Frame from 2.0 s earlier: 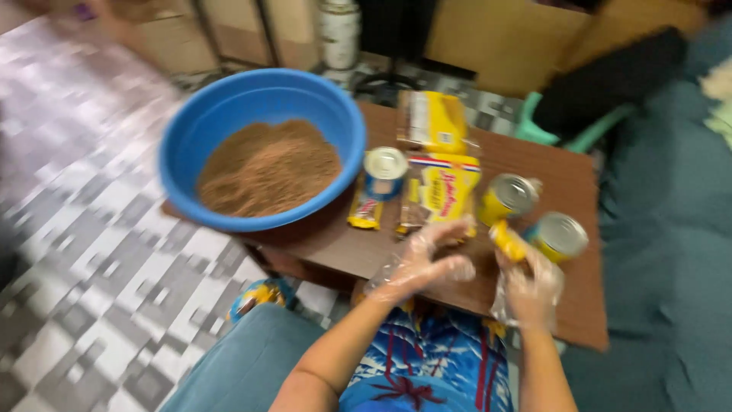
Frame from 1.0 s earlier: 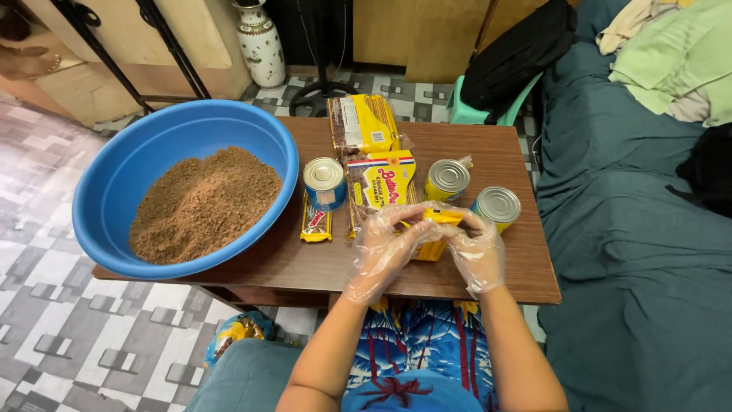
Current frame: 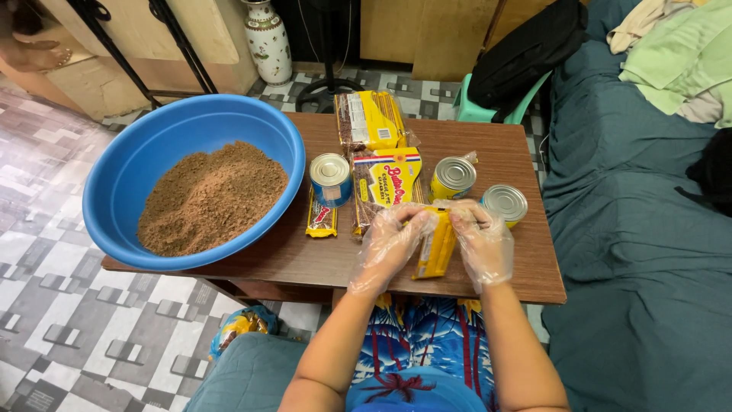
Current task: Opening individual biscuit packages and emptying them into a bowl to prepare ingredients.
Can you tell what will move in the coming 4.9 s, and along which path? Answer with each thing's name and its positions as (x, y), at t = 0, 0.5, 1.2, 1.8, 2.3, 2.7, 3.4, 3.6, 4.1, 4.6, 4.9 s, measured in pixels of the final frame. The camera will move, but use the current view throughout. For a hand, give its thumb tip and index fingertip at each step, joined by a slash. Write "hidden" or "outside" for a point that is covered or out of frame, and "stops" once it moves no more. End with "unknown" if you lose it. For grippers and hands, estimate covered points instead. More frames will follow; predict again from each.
small yellow biscuit packet: (436, 243) (431, 245) (441, 234) (454, 227) (453, 225) (450, 225) (449, 227) (452, 229) (450, 229) (439, 236) (428, 258)
left hand: (427, 214)/(428, 214) (437, 222)/(429, 216) (440, 228)/(444, 220) (435, 240)/(443, 224) (436, 246)/(440, 227) (437, 241)/(430, 250) (431, 241)/(442, 234) (430, 239)/(439, 238) (431, 244)/(437, 238) (442, 250)/(427, 257) (435, 248)/(436, 257)
right hand: (450, 211)/(447, 212) (429, 226)/(445, 211) (449, 226)/(452, 227) (453, 233)/(448, 226) (456, 238)/(454, 239) (458, 239)/(456, 242) (467, 241)/(458, 235) (465, 250)/(463, 237) (464, 240)/(468, 237) (438, 248)/(445, 240) (442, 262)/(442, 250)

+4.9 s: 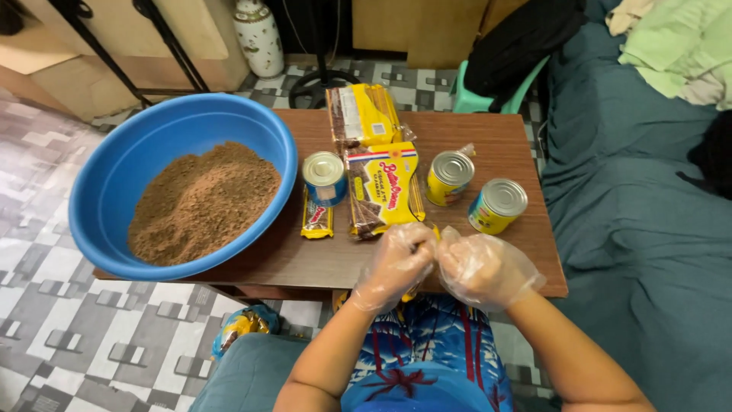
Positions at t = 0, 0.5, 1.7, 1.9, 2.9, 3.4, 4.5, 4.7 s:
small yellow biscuit packet: (426, 261) (429, 239) (436, 244) (435, 249) (425, 254) (415, 262) (453, 266) (453, 265)
torn yellow wrapper strip: hidden hidden hidden hidden hidden (413, 221) (338, 206) (338, 209)
left hand: (433, 250)/(435, 259) (440, 237)/(437, 228) (434, 231)/(435, 224) (433, 232)/(433, 223) (418, 218)/(421, 215) (405, 206)/(406, 204) (338, 212)/(329, 206) (339, 218)/(334, 213)
right hand: (440, 267)/(440, 253) (447, 234)/(449, 243) (427, 252)/(434, 205) (437, 244)/(438, 233) (421, 257)/(419, 241) (408, 265)/(416, 242) (460, 257)/(464, 247) (455, 254)/(460, 246)

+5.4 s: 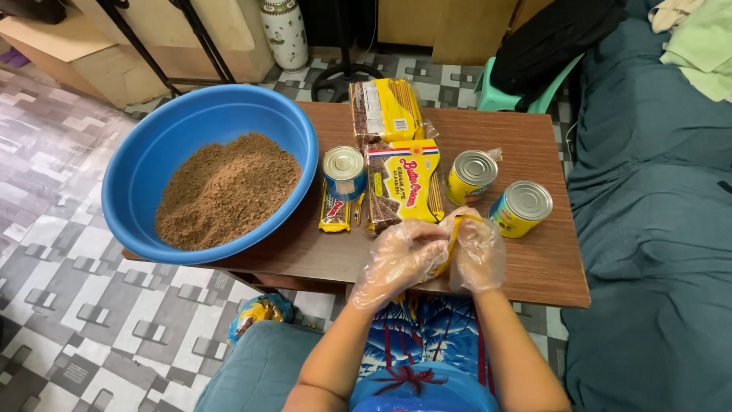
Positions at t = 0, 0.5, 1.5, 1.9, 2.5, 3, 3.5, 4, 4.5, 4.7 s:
small yellow biscuit packet: (448, 245) (443, 236) (448, 239) (444, 238) (445, 237) (439, 239) (440, 240) (440, 237) (434, 230) (437, 232)
right hand: (463, 232)/(464, 232) (459, 215)/(461, 215) (463, 215)/(462, 216) (462, 215)/(463, 217) (462, 217)/(460, 219) (460, 216)/(459, 217) (460, 215)/(459, 217) (460, 216)/(459, 218) (422, 237)/(438, 224) (434, 234)/(442, 231)

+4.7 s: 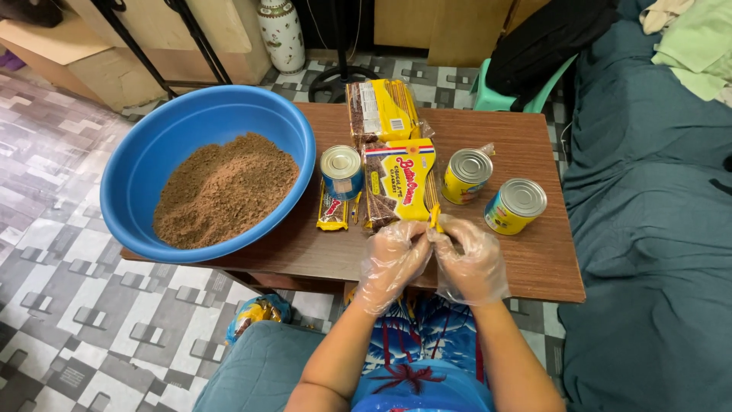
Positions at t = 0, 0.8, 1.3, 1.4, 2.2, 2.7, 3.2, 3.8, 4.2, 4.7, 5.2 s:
small yellow biscuit packet: (432, 229) (430, 231) (422, 256) (414, 275) (434, 240) (428, 265) (430, 262) (427, 256) (430, 250) (423, 235) (422, 235)
left hand: (438, 230)/(435, 229) (432, 238)/(425, 226) (427, 237)/(423, 237) (422, 236)/(421, 237) (433, 235)/(428, 224) (435, 239)/(427, 241) (420, 232)/(411, 250) (425, 230)/(420, 231) (423, 231)/(418, 248) (428, 254)/(429, 210) (429, 244)/(419, 219)
right hand: (429, 232)/(437, 229) (441, 235)/(443, 216) (429, 229)/(431, 219) (431, 230)/(435, 221) (442, 223)/(447, 220) (450, 221)/(453, 226) (450, 229)/(446, 233) (430, 221)/(435, 217) (426, 220)/(432, 237) (449, 218)/(449, 229) (449, 232)/(437, 225)

